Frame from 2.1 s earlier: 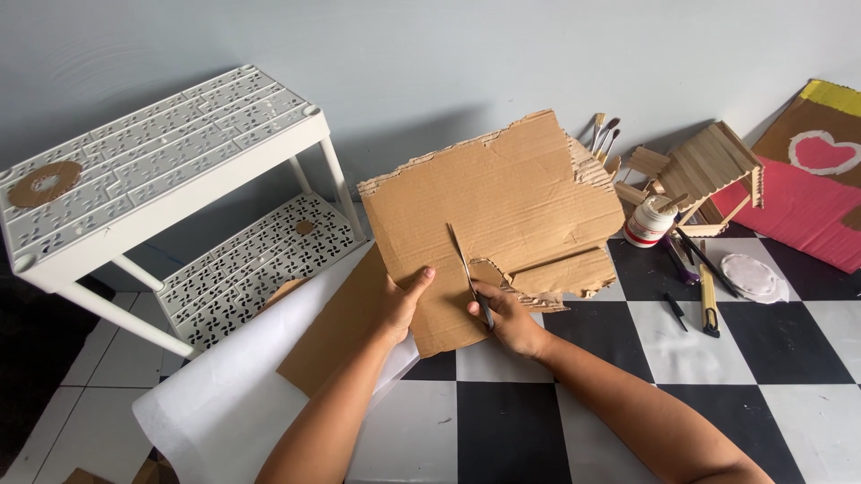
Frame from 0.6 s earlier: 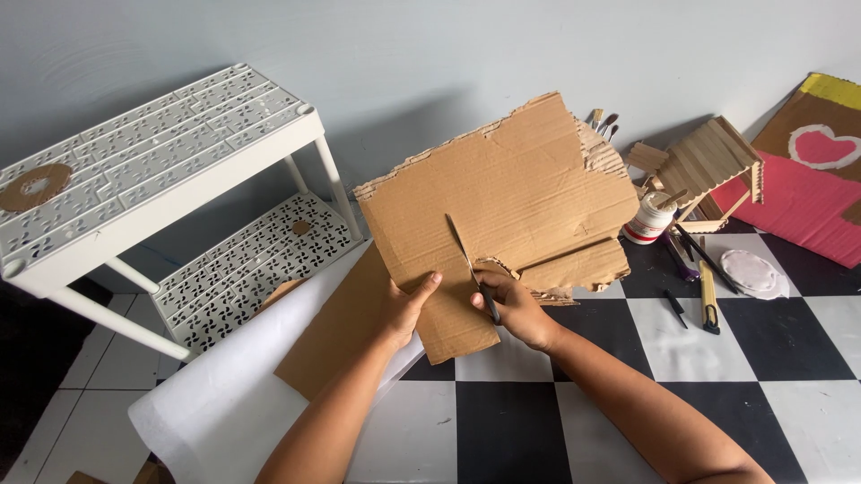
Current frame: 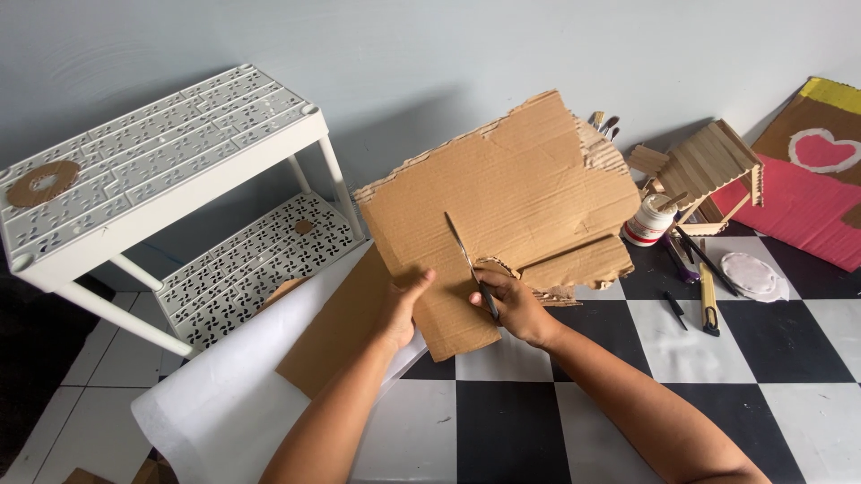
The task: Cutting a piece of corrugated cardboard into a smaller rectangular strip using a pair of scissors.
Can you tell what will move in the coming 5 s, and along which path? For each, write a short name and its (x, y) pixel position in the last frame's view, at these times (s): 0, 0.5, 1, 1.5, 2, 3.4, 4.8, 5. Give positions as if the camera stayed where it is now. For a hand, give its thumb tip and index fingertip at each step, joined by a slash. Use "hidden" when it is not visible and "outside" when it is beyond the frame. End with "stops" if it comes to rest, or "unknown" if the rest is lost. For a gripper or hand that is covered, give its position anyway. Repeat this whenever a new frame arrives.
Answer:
black-handled scissors: (476, 276) (478, 275) (474, 275) (473, 277) (480, 272) (486, 273) (493, 270) (492, 268)
torn corrugated cardboard sheet: (495, 215) (500, 230) (500, 226) (496, 229) (509, 241) (517, 257) (526, 265) (525, 263)
left hand: (446, 269)/(429, 257) (438, 256)/(426, 260) (416, 256)/(416, 261) (420, 252)/(419, 261) (437, 262)/(433, 264) (452, 269)/(442, 268) (468, 279)/(456, 271) (468, 279)/(455, 268)
right hand: (460, 295)/(455, 280) (466, 290)/(458, 289) (464, 294)/(455, 286) (467, 299)/(456, 286) (469, 291)/(467, 296) (474, 295)/(482, 300) (464, 287)/(468, 293) (472, 288)/(477, 291)

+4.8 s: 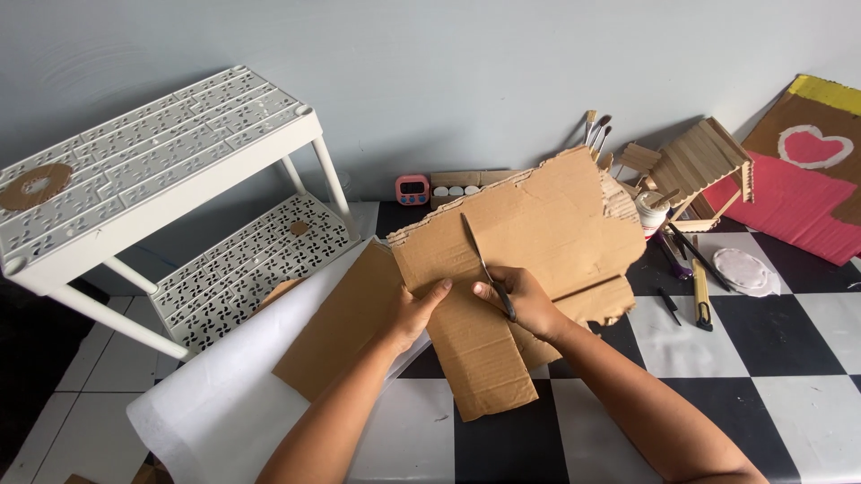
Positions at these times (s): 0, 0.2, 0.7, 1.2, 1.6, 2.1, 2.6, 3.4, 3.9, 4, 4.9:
black-handled scissors: (486, 269) (486, 267) (491, 265) (489, 266) (489, 260) (494, 259) (498, 251) (509, 237) (499, 250) (504, 250) (590, 246)
torn corrugated cardboard sheet: (519, 263) (518, 262) (528, 262) (524, 264) (530, 264) (537, 264) (551, 261) (573, 301) stops
rectangular cardboard strip: hidden hidden hidden hidden hidden hidden (476, 306) (352, 227) (369, 301) (373, 302) (332, 308)
left hand: (462, 278)/(450, 270) (461, 278)/(449, 268) (465, 282)/(457, 274) (465, 282)/(457, 274) (466, 280)/(457, 280) (478, 286)/(467, 283) (478, 302)/(468, 280) (340, 218)/(318, 187) (355, 324)/(341, 264) (352, 320)/(359, 254) (337, 337)/(364, 263)
right hand: (458, 286)/(462, 292) (466, 287)/(471, 290) (474, 278)/(477, 285) (462, 278)/(466, 282) (472, 269)/(479, 272) (478, 264)/(479, 269) (481, 262)/(485, 266) (492, 241)/(487, 257) (480, 265)/(485, 269) (487, 267)/(497, 266) (570, 270)/(605, 246)

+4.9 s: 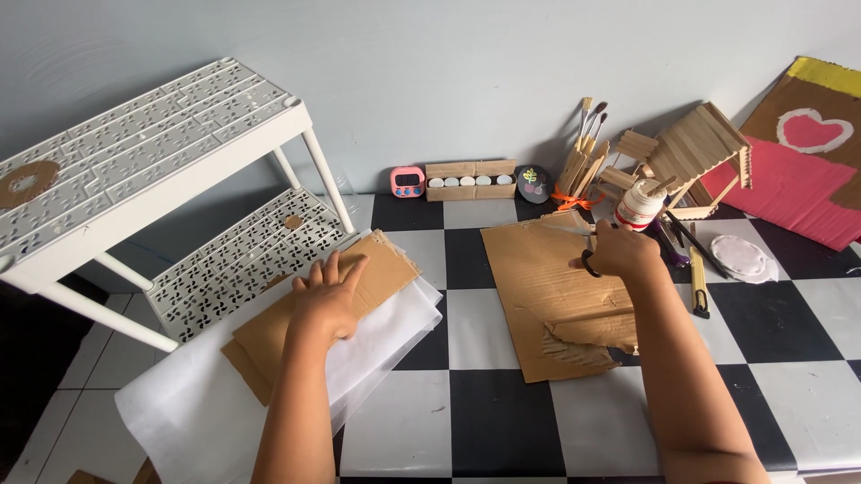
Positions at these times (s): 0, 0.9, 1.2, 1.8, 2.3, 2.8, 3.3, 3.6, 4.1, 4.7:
black-handled scissors: (587, 239) (582, 240) (579, 235) (543, 198) (475, 277) (466, 278) (471, 279) (471, 278) stops
torn corrugated cardboard sheet: (565, 296) (561, 299) (557, 300) (487, 260) (392, 161) (395, 162) (427, 170) stops
rectangular cardboard strip: (327, 307) (306, 317) stops
left hand: (335, 334)/(360, 260) (441, 303)/(450, 278) (446, 299)/(456, 273) (431, 271)/(423, 264) (365, 234)/(365, 230) (380, 245)/(384, 240) (402, 257)/(406, 252) (400, 255)/(402, 248) (394, 255)/(395, 248) (395, 251)/(398, 244)
right hand: (566, 264)/(602, 239) (568, 284)/(591, 239) (571, 280)/(583, 233) (524, 228)/(552, 186) (467, 307)/(466, 296) (451, 298)/(453, 296) (453, 290)/(453, 283) (455, 289)/(454, 282) (458, 287)/(456, 283) (454, 293)/(460, 290)

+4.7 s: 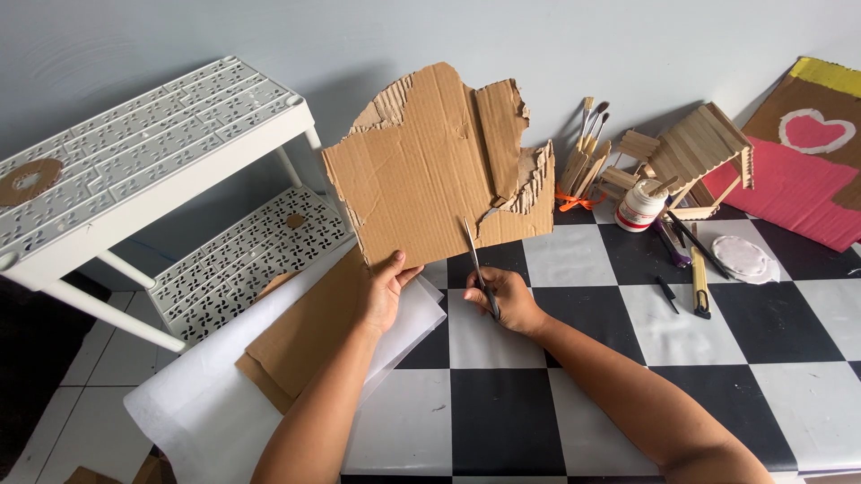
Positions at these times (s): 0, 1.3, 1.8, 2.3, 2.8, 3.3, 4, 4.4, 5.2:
black-handled scissors: (479, 273) (486, 269) (489, 264) (495, 261) (491, 260) (475, 274) (507, 301) (504, 283) (497, 278)
torn corrugated cardboard sheet: (436, 171) (450, 176) (454, 179) (459, 186) (460, 188) (433, 203) (412, 192) (430, 196) (438, 205)
left hand: (401, 251)/(404, 244) (413, 259)/(414, 258) (422, 257)/(419, 254) (426, 264)/(422, 264) (426, 265)/(419, 262) (439, 263)/(450, 269) (424, 261)/(428, 259) (433, 269)/(439, 272) (443, 262)/(448, 264)
right hand: (461, 294)/(466, 291) (464, 288)/(470, 289) (467, 285)/(474, 284) (479, 270)/(483, 281) (469, 275)/(482, 291) (461, 279)/(463, 303) (503, 305)/(518, 336) (507, 269)/(510, 315) (498, 269)/(495, 307)

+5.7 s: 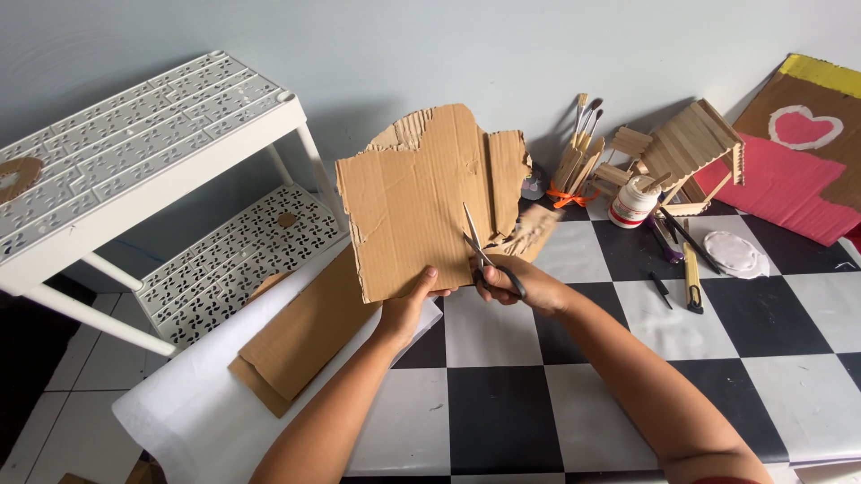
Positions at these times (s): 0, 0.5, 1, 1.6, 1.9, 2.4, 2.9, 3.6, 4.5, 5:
black-handled scissors: (483, 257) (488, 258) (488, 260) (488, 263) (487, 262) (490, 256) (489, 256) (492, 255) (505, 246) (499, 244)
torn corrugated cardboard sheet: (430, 203) (450, 211) (451, 208) (451, 209) (452, 209) (456, 210) (456, 213) (461, 214) (472, 221) (465, 219)
left hand: (437, 262)/(443, 270) (460, 269)/(467, 280) (459, 273)/(468, 285) (463, 270)/(469, 283) (458, 272)/(461, 283) (461, 275)/(473, 287) (460, 274)/(474, 291) (461, 279)/(473, 292) (471, 287)/(481, 309) (469, 284)/(483, 302)
right hand: (477, 260)/(479, 288) (473, 266)/(482, 287) (463, 272)/(474, 292) (463, 276)/(476, 292) (464, 275)/(476, 295) (467, 260)/(477, 284) (466, 265)/(479, 286) (466, 269)/(481, 283) (486, 252)/(510, 283) (474, 251)/(496, 275)

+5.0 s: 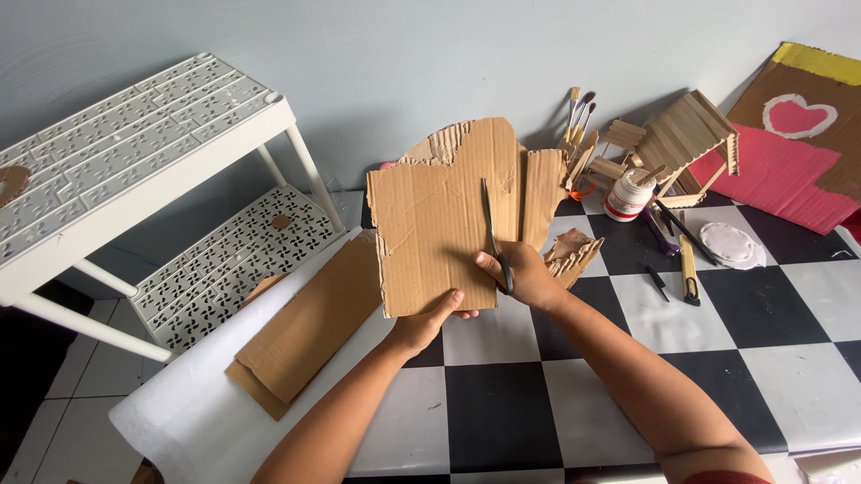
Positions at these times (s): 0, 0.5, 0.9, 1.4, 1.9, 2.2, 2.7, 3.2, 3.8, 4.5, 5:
black-handled scissors: (494, 243) (498, 241) (500, 237) (509, 228) (518, 220) (513, 225) (519, 220) (529, 213) (538, 206) (523, 214) (512, 233)
torn corrugated cardboard sheet: (459, 219) (461, 220) (465, 221) (474, 225) (480, 230) (477, 230) (479, 235) (479, 239) (478, 243) (435, 205) (395, 194)
left hand: (464, 285)/(478, 303) (464, 287)/(481, 304) (468, 293)/(482, 306) (472, 299)/(489, 313) (474, 306)/(488, 318) (476, 304)/(488, 314) (479, 308)/(486, 316) (482, 310)/(490, 317) (484, 320)/(490, 325) (400, 248)/(392, 247) (340, 235)/(334, 229)
right hand: (469, 251)/(492, 274) (478, 247)/(488, 270) (477, 248)/(496, 266) (491, 231)/(504, 259) (505, 220)/(512, 252) (489, 232)/(509, 254) (494, 225)/(511, 250) (516, 210)/(520, 243) (524, 202)/(526, 235) (507, 212)/(500, 235) (504, 237)/(499, 277)

